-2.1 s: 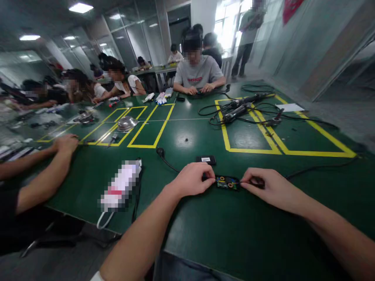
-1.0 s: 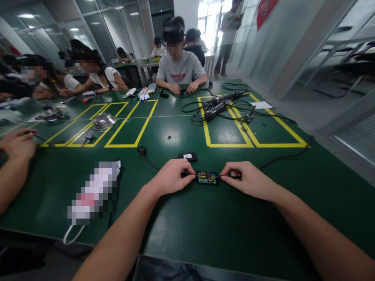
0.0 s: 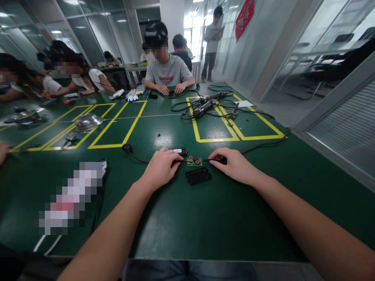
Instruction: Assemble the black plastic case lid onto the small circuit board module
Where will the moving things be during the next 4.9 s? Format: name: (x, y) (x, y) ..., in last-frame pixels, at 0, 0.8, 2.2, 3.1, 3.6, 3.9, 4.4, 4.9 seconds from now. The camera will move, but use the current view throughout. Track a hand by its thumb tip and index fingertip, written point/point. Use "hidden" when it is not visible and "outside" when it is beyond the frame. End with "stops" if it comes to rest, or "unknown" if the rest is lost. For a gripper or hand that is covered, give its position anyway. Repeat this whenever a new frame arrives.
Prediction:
small circuit board module with power cord: (195, 162) (194, 161) (197, 171) (198, 169) (196, 166) stops
black plastic case base: (198, 176) (198, 176) (198, 176) (199, 172) (196, 168) stops
left hand: (178, 163)/(183, 162) (178, 162)/(179, 160) (179, 174)/(181, 175) (181, 171)/(185, 172) (183, 167)/(184, 168) stops
right hand: (210, 162)/(207, 162) (208, 163)/(205, 161) (211, 172)/(211, 173) (212, 170)/(207, 171) (210, 168)/(205, 167) (208, 166)/(206, 167) (206, 164)/(205, 166) (205, 165)/(205, 167)

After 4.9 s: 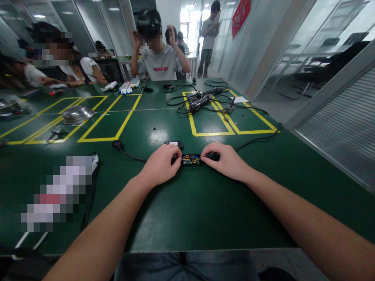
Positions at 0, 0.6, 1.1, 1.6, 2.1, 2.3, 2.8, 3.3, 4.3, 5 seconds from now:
black plastic case lid with white label: (174, 144) (174, 144) (174, 144) (174, 144) (174, 144) (174, 144) (174, 144) (174, 144) (192, 157) (191, 158)
left hand: (178, 158)/(180, 161) (179, 159)/(180, 161) (179, 158)/(179, 161) (179, 158)/(179, 161) (179, 158)/(179, 161) (179, 158)/(179, 160) (179, 158)/(180, 160) (179, 159)/(180, 161) (188, 161)/(194, 155) (186, 164)/(193, 156)
right hand: (201, 159)/(201, 161) (201, 158)/(200, 161) (201, 159)/(201, 161) (201, 158)/(201, 160) (201, 159)/(201, 161) (201, 158)/(200, 161) (201, 157)/(199, 160) (201, 157)/(200, 160) (207, 163)/(197, 147) (196, 164)/(194, 156)

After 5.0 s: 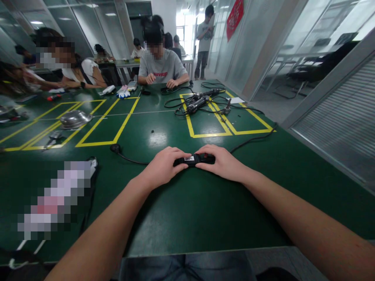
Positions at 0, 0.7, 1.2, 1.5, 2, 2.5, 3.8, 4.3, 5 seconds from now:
black plastic case lid with white label: (190, 159) (190, 159) (190, 159) (184, 147) (172, 149) stops
left hand: (185, 165)/(191, 157) (186, 165)/(191, 157) (185, 166)/(192, 157) (180, 152)/(184, 145) (173, 152)/(174, 154) (179, 163)/(179, 163) (172, 162)/(177, 163) (172, 162)/(177, 163) (168, 154)/(169, 141)
right hand: (195, 165)/(193, 157) (194, 167)/(193, 157) (195, 167)/(192, 157) (195, 168)/(197, 152) (199, 161)/(198, 161) (198, 161)/(199, 161) (204, 159)/(200, 161) stops

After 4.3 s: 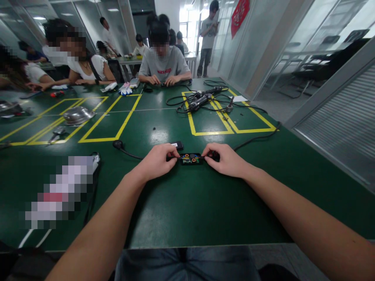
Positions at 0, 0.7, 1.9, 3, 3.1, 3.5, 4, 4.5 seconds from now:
black plastic case lid with white label: (175, 145) (174, 146) (190, 157) stops
left hand: (173, 159)/(178, 160) (170, 152)/(171, 139) (186, 162)/(189, 155) stops
right hand: (205, 159)/(203, 160) (205, 159)/(202, 159) (205, 161)/(197, 154) stops

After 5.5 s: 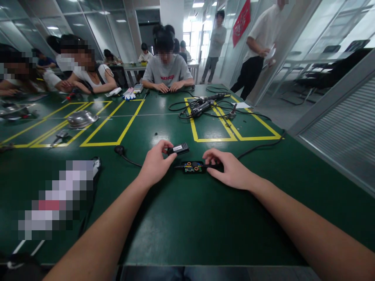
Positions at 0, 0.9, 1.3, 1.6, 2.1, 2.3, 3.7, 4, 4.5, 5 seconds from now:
black plastic case lid with white label: (178, 149) (179, 154) (179, 154) (179, 154) (179, 154) (179, 154) (194, 165) (193, 165) (191, 156) (176, 153)
left hand: (174, 154)/(174, 149) (184, 168)/(183, 169) (178, 166)/(182, 167) (179, 165)/(181, 169) (179, 165)/(183, 168) (180, 166)/(182, 169) (187, 171)/(194, 162) (187, 170)/(195, 162) (184, 161)/(187, 151) (174, 157)/(176, 155)

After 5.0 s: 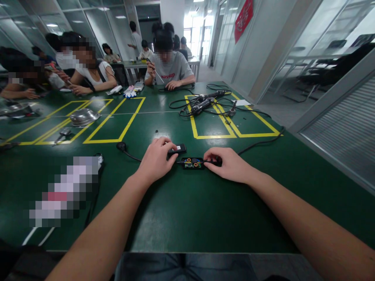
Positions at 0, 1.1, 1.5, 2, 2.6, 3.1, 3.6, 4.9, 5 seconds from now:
black plastic case lid with white label: (176, 149) (177, 148) (177, 148) (177, 148) (177, 148) (177, 149) (194, 161) stops
left hand: (174, 154)/(176, 152) (180, 160)/(182, 158) (178, 162)/(179, 164) (177, 162)/(179, 164) (177, 161)/(178, 164) (175, 153)/(175, 148) (187, 166)/(192, 159) stops

